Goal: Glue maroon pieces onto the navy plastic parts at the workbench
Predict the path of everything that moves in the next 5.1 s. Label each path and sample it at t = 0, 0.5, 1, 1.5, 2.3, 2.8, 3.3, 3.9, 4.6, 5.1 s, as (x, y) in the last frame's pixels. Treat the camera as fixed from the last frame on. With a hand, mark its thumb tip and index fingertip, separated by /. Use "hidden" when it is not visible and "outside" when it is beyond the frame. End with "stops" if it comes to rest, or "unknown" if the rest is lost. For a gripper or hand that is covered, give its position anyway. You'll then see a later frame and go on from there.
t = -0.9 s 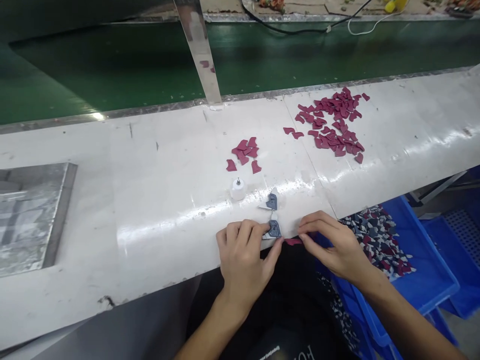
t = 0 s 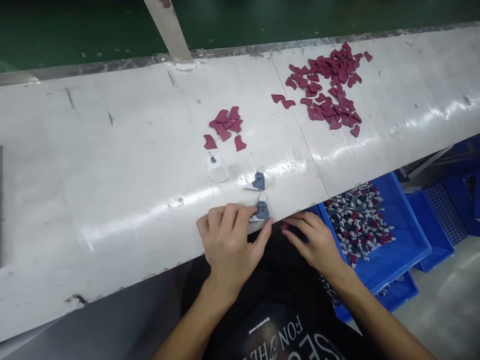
navy and white plastic part: (261, 211) (264, 212) (264, 210) (265, 212) (265, 211) (266, 211) (270, 214) (275, 222) (272, 219) (269, 222)
flat maroon piece: (285, 226) (275, 215) (266, 215) (265, 215) (265, 214) (266, 215) (269, 219) (272, 230) (271, 222) (266, 230)
left hand: (266, 214)/(255, 213) (265, 218)/(257, 215) (263, 217)/(256, 215) (264, 218)/(257, 216) (263, 217)/(257, 217) (266, 219)/(257, 217) (264, 220)/(258, 216) (273, 230)/(263, 223) (267, 229)/(262, 224) (266, 229)/(263, 226)
right hand: (286, 228)/(283, 221) (272, 208)/(271, 207) (259, 212)/(268, 210) (262, 213)/(266, 214) (260, 213)/(268, 215) (257, 217)/(275, 215) (259, 209)/(269, 218) (261, 213)/(276, 239) (258, 227)/(269, 239) (258, 219)/(267, 239)

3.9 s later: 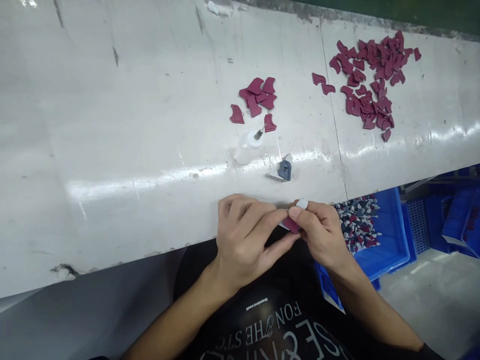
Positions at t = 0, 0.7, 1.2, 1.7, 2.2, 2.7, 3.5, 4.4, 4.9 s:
navy and white plastic part: (295, 215) (292, 210) (286, 213) (286, 196) (263, 191) stops
navy and white plastic part: (283, 170) (283, 170) (283, 170) (283, 170) (283, 170) (282, 169) (294, 194) (289, 193) (307, 214)
flat maroon piece: (290, 223) (290, 213) (282, 221) (287, 197) (264, 191) stops
flat maroon piece: hidden hidden hidden hidden hidden (299, 182) (309, 196) (294, 198) (311, 213)
left hand: (296, 223)/(289, 215) (290, 221)/(288, 216) (288, 221)/(290, 218) (288, 203)/(292, 194) (269, 196)/(268, 173) (285, 180)/(278, 170) (297, 200)/(289, 196) (291, 201)/(290, 200) (304, 225)/(305, 221)
right hand: (287, 204)/(298, 233) (282, 218)/(289, 232) (283, 210)/(287, 232) (361, 143)/(348, 145) (344, 158)/(333, 154) (301, 183)/(301, 173) (312, 190)/(303, 201) (296, 194)/(295, 196) (296, 223)/(313, 237)

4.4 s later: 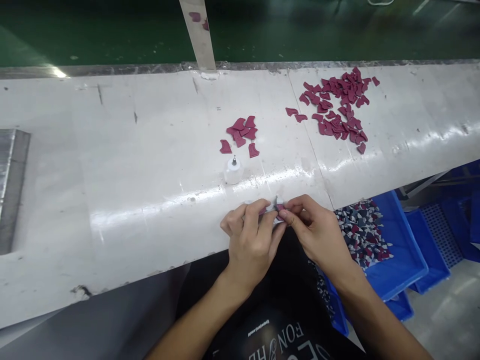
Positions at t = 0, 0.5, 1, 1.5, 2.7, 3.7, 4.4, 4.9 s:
navy and white plastic part: (258, 208) (258, 208) (258, 208) (258, 208) (258, 208) (273, 231) (296, 237) (337, 247)
navy and white plastic part: (275, 209) (290, 227) (292, 242) (291, 250) (285, 243) (297, 222) (328, 246) (350, 248)
flat maroon piece: (259, 208) (259, 208) (259, 208) (259, 208) (259, 208) (271, 233) (294, 239) (337, 248)
flat maroon piece: (281, 213) (294, 226) (295, 246) (292, 259) (283, 248) hidden hidden hidden
left hand: (279, 216)/(276, 216) (289, 238)/(288, 234) (291, 255)/(290, 245) (291, 267)/(291, 254) (292, 251)/(282, 267) (282, 235)/(285, 226) (313, 251)/(319, 241) (345, 281)/(366, 264)
right hand: (281, 210)/(282, 211) (280, 236)/(300, 250) (289, 241)/(303, 269) (287, 241)/(301, 269) (287, 230)/(288, 260) (292, 226)/(287, 225) (340, 235)/(312, 239) (362, 241)/(351, 243)

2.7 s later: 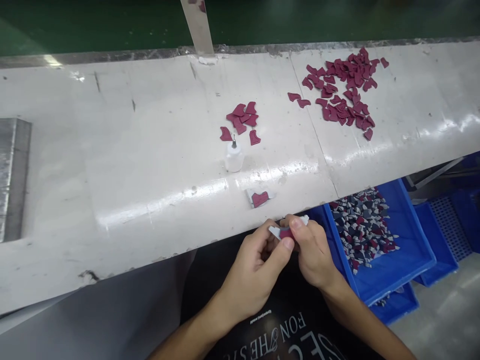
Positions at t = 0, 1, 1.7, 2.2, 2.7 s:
navy and white plastic part: (259, 198) (281, 218) (312, 230) (352, 243) hidden
navy and white plastic part: (287, 229) (298, 209) (330, 234) (353, 237) hidden
flat maroon piece: (260, 199) (279, 220) (309, 233) (351, 244) hidden
left hand: (294, 236)/(284, 253) (284, 222)/(287, 212) (317, 239)/(323, 229) (349, 269)/(372, 251) (316, 264)/(334, 253)
right hand: (289, 216)/(290, 247) (294, 212)/(289, 212) (344, 222)/(315, 228) (367, 231)/(355, 233) (391, 258)/(377, 248)

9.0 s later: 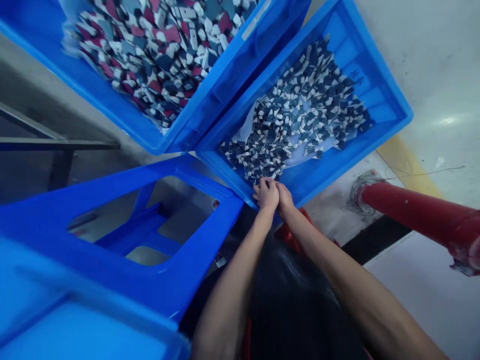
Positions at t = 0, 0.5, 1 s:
handful of navy and white parts: (266, 186) outside hidden

